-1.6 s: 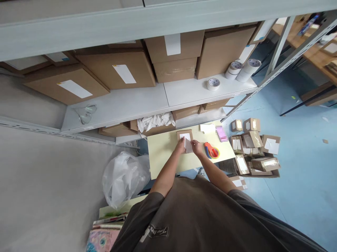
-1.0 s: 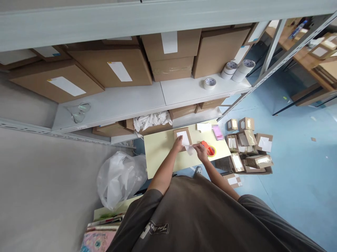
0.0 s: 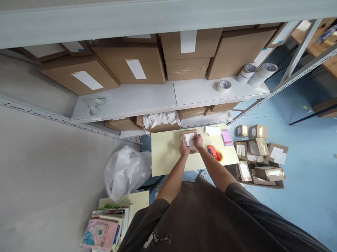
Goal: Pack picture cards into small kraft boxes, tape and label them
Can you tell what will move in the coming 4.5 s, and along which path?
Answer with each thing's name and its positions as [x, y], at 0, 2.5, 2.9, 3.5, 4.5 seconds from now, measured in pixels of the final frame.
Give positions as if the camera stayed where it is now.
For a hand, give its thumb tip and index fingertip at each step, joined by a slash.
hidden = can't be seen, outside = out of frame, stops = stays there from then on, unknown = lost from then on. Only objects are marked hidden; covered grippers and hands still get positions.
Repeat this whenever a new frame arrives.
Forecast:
small kraft box: [190, 141] [259, 161] [259, 161] [260, 166] [260, 166]
left hand: [189, 147]/[184, 139] [282, 165]/[283, 159] [274, 155]/[274, 151] [229, 139]/[229, 131] [205, 150]/[204, 145]
right hand: [193, 139]/[192, 137] [285, 177]/[281, 175] [297, 175]/[292, 172] [244, 139]/[242, 135] [215, 155]/[215, 152]

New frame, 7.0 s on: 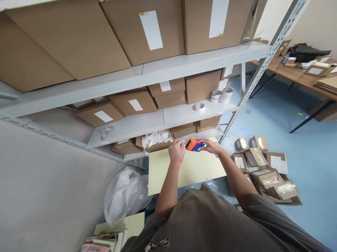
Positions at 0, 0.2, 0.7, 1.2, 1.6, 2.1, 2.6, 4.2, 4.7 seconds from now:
orange and blue tape dispenser: [195, 145] [196, 142] [193, 127] [186, 113] stops
left hand: [182, 141]/[185, 142] [180, 138]/[182, 139] [175, 132]/[160, 125] [174, 141]/[166, 133] [163, 150]/[160, 144] [146, 176]/[143, 169] [144, 214]/[138, 210] outside outside
right hand: [198, 149]/[199, 147] [199, 146]/[199, 145] [196, 131]/[195, 127] [187, 116]/[185, 113] [180, 123]/[178, 117] [166, 158]/[163, 154] [148, 184]/[140, 182] outside outside

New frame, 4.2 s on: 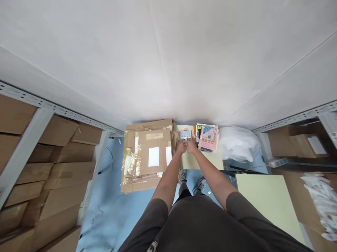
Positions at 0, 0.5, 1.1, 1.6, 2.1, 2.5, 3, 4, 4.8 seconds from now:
blue picture card pack with pink back: [185, 136] [185, 138] [187, 136] [256, 160] outside outside outside outside [288, 215]
left hand: [188, 145]/[185, 140] [186, 143]/[186, 141] [181, 141]/[180, 131] [236, 164]/[236, 139] outside [328, 250]/[327, 235] outside outside [285, 212]/[281, 199]
right hand: [187, 146]/[187, 138] [186, 144]/[183, 139] [195, 142]/[195, 134] [264, 177]/[265, 158] outside outside outside outside [293, 230]/[292, 230]

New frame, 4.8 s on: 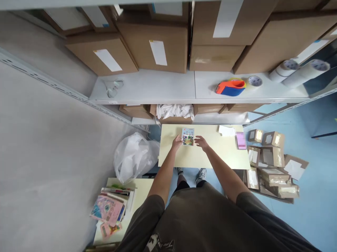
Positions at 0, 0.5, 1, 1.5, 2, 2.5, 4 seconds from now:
orange and blue tape dispenser: [231, 87] [231, 87] [231, 87] [231, 87] [231, 87] [226, 88] [229, 152]
blue picture card pack with pink back: [188, 137] [184, 137] [168, 134] stops
left hand: [185, 140]/[180, 135] [178, 138]/[177, 138] [160, 133]/[162, 133] [179, 123]/[182, 121] [220, 115]/[215, 109] [204, 126]/[197, 121] [215, 151]/[213, 149]
right hand: [194, 141]/[196, 138] [189, 138]/[188, 138] [175, 134]/[174, 133] [212, 128]/[210, 122] [239, 104]/[238, 95] [226, 94]/[225, 88] [225, 154]/[228, 153]

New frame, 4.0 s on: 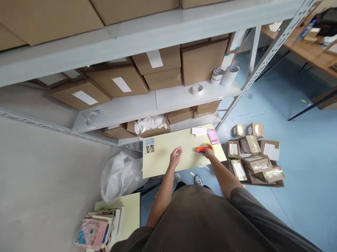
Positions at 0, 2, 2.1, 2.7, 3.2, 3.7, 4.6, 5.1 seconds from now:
translucent white wrapping sheet: hidden hidden hidden [116, 176] [158, 149] [175, 155] stops
left hand: [182, 148]/[182, 148] [105, 206]/[106, 203] [104, 208]/[105, 204] [90, 201]/[87, 194] [137, 164]/[145, 163] [160, 164]/[159, 155] [164, 163]/[164, 156] [163, 163]/[163, 155]
right hand: [202, 151]/[204, 150] [125, 189]/[121, 182] [123, 191]/[119, 183] [105, 185]/[108, 178] [144, 162]/[146, 154] [185, 148]/[185, 147] [190, 156]/[190, 158] [176, 160]/[179, 153]

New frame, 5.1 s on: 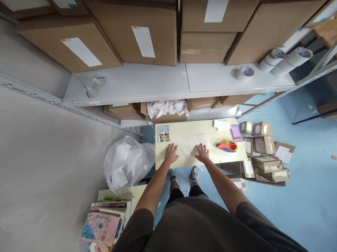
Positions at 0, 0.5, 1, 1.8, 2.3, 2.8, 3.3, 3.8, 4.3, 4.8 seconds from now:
blue picture card pack with pink back: [164, 134] [163, 134] [157, 136] [179, 148] [180, 146] [179, 148] [186, 147] [188, 149] [187, 147] [179, 147]
left hand: [179, 155]/[178, 146] [159, 142]/[156, 138] [154, 143]/[154, 142] [175, 154]/[176, 153] [178, 154]/[175, 152] [177, 155]/[177, 153] [185, 154]/[187, 150] [195, 166]/[195, 160] [186, 159]/[189, 155] [177, 152]/[175, 150]
right hand: [193, 153]/[196, 145] [165, 143]/[166, 135] [161, 140]/[164, 137] [183, 155]/[182, 147] [189, 157]/[184, 148] [187, 160]/[182, 149] [188, 149]/[185, 148] [193, 156]/[191, 150] [191, 153]/[189, 150] [183, 148]/[182, 150]

